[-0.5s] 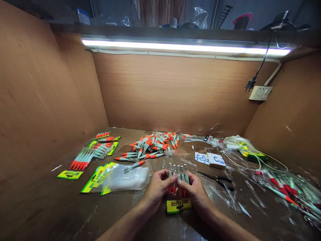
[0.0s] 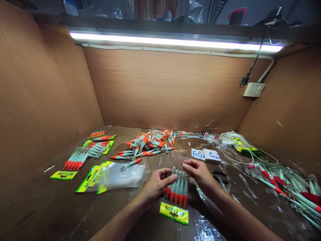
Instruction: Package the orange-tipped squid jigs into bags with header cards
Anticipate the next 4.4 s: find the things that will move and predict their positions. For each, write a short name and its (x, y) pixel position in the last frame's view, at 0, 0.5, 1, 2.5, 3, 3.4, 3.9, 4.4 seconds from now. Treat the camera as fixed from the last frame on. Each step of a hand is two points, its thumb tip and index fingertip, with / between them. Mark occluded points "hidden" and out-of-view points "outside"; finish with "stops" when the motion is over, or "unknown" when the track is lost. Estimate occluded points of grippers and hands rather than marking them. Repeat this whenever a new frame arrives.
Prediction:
clear bag of squid jigs with yellow header: (177, 193) (175, 202) (173, 202) (172, 194) (172, 204) (175, 206) (175, 209) (175, 212)
left hand: (176, 176)/(177, 175) (172, 173)/(171, 175) (172, 167)/(173, 167) (166, 164)/(168, 161) (171, 171)/(172, 173) (171, 177)/(170, 179) (175, 196)/(174, 172) (171, 204)/(177, 188)
right hand: (183, 165)/(182, 166) (181, 167)/(178, 169) (180, 165)/(175, 159) (227, 152)/(221, 148) (179, 178)/(178, 179) (180, 178)/(178, 180) (180, 181)/(175, 180) (192, 198)/(179, 199)

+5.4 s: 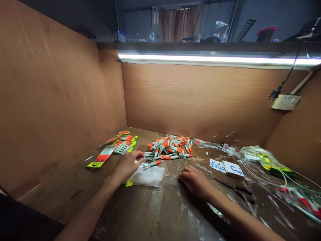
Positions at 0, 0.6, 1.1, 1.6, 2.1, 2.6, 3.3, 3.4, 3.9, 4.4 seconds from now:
white cardboard sleeve with blue lettering: (227, 168) (229, 168) (192, 175) (190, 189) (189, 180) (189, 183) stops
orange-tipped squid jig: hidden hidden hidden (188, 152) (200, 178) (194, 185) (195, 188) (195, 188) (199, 192) (196, 182)
orange-tipped squid jig: hidden hidden hidden hidden hidden hidden (202, 138) (205, 139) (201, 197) (197, 191)
left hand: (143, 158)/(143, 158) (143, 172)/(142, 172) (190, 181)/(182, 168) (184, 204)/(184, 173) (179, 190)/(184, 164) (178, 192)/(186, 165) (179, 196)/(188, 168) (179, 195)/(187, 167) (182, 197)/(188, 168) (178, 194)/(186, 166)
right hand: (182, 178)/(179, 180) (202, 162)/(194, 151) (203, 163)/(202, 152) (188, 154)/(189, 155) (205, 180)/(204, 180) (196, 164)/(194, 166) (204, 139)/(205, 140) (209, 141)/(209, 141) (196, 187)/(197, 186) (192, 143)/(193, 141)

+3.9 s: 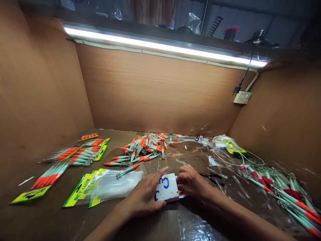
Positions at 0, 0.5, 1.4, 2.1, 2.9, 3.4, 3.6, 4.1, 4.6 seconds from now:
white cardboard sleeve with blue lettering: (170, 187) (171, 183) (176, 187) (174, 189) (177, 189) (177, 190) (176, 190) (175, 187) (181, 190)
orange-tipped squid jig: (179, 192) (176, 182) hidden hidden hidden hidden hidden hidden hidden
orange-tipped squid jig: hidden (171, 143) (183, 178) (180, 186) (182, 189) (181, 189) (180, 190) (180, 188) (183, 189)
orange-tipped squid jig: hidden hidden (186, 164) (188, 162) (182, 179) (180, 184) (179, 184) (179, 182) (182, 183)
orange-tipped squid jig: hidden hidden hidden hidden hidden hidden hidden (180, 133) (207, 162)
right hand: (176, 187)/(177, 185) (171, 141)/(172, 139) (188, 179)/(188, 179) (193, 160)/(187, 158) (180, 179)/(179, 178) (183, 144)/(182, 144) (176, 138)/(177, 135) (183, 134)/(182, 132) (211, 160)/(212, 160)

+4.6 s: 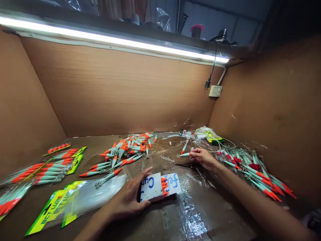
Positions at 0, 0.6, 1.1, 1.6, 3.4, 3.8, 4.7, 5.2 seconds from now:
white cardboard sleeve with blue lettering: (160, 187) (163, 188) (160, 191) (165, 195) (177, 190) (189, 191) (199, 203) (193, 206)
clear bag with yellow header card: hidden hidden hidden hidden (140, 202) (144, 202) (152, 210) (154, 210)
orange-tipped squid jig: (187, 155) (175, 172) hidden hidden hidden hidden hidden hidden
left hand: (145, 202)/(152, 168) (147, 202)/(154, 168) (150, 202)/(157, 179) (103, 215)/(108, 201) (142, 186)/(142, 194) (144, 187)/(146, 191) (163, 194)/(164, 193) (170, 199)/(171, 186)
right hand: (190, 153)/(192, 153) (181, 173)/(178, 171) (166, 184)/(163, 171) (166, 212)/(156, 184) (175, 211)/(176, 194) (190, 201)/(190, 183) (221, 219)/(206, 197) (213, 221)/(200, 196)

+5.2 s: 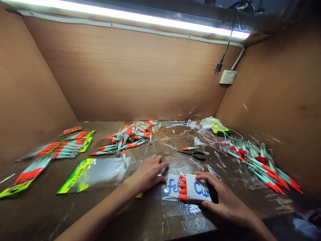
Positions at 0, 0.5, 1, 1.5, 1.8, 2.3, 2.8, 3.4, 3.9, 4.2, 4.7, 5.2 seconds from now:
white cardboard sleeve with blue lettering: (189, 188) (186, 188) (186, 188) (188, 186) (188, 185) (186, 185) (183, 185) (182, 186) (184, 184) (181, 173) (147, 136) (137, 136)
clear bag with yellow header card: (153, 187) (154, 186) (158, 183) (158, 180) (158, 179) (152, 176) (150, 180) (151, 183) (151, 176) (149, 174) (140, 161) (144, 163)
left hand: (169, 181)/(170, 169) (184, 173)/(179, 174) (184, 178)/(180, 179) (170, 186)/(174, 195) (165, 189)/(170, 197) (179, 186)/(184, 164) (166, 197)/(169, 172) (167, 203)/(168, 171) (181, 204)/(182, 167) (185, 196)/(185, 160) (148, 152)/(153, 138) (137, 142)/(148, 129)
right hand: (208, 202)/(197, 180) (205, 203)/(195, 177) (205, 203)/(194, 176) (205, 200)/(195, 171) (206, 197)/(195, 170) (201, 198)/(192, 169) (196, 199)/(186, 169) (191, 201)/(183, 184) (190, 199)/(185, 170) (182, 189)/(178, 156) (185, 147)/(190, 129) (184, 147)/(185, 134)

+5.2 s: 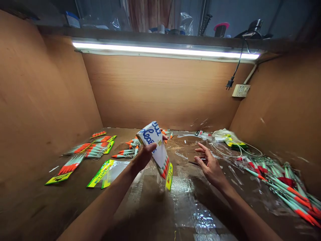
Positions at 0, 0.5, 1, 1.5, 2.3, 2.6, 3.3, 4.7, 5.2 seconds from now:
white cardboard sleeve with blue lettering: (153, 142) (164, 160) (192, 132) (200, 139) stops
clear bag with yellow header card: (162, 165) (166, 188) (168, 183) (173, 184) (175, 182) (175, 184) (181, 187) (196, 205) (197, 209)
left hand: (157, 146)/(165, 136) (156, 154)/(173, 153) (149, 147)/(168, 146) (158, 149)/(172, 151) (170, 157)/(172, 161) (170, 157)/(171, 164) (175, 154)/(181, 153) (196, 178)/(195, 179) (198, 193)/(198, 173)
right hand: (197, 156)/(198, 144) (167, 148)/(165, 136) (191, 128)/(200, 119) (175, 153)/(176, 157) (168, 156)/(167, 157) (169, 154)/(168, 156) outside (208, 182)/(204, 182) (205, 183)/(202, 183)

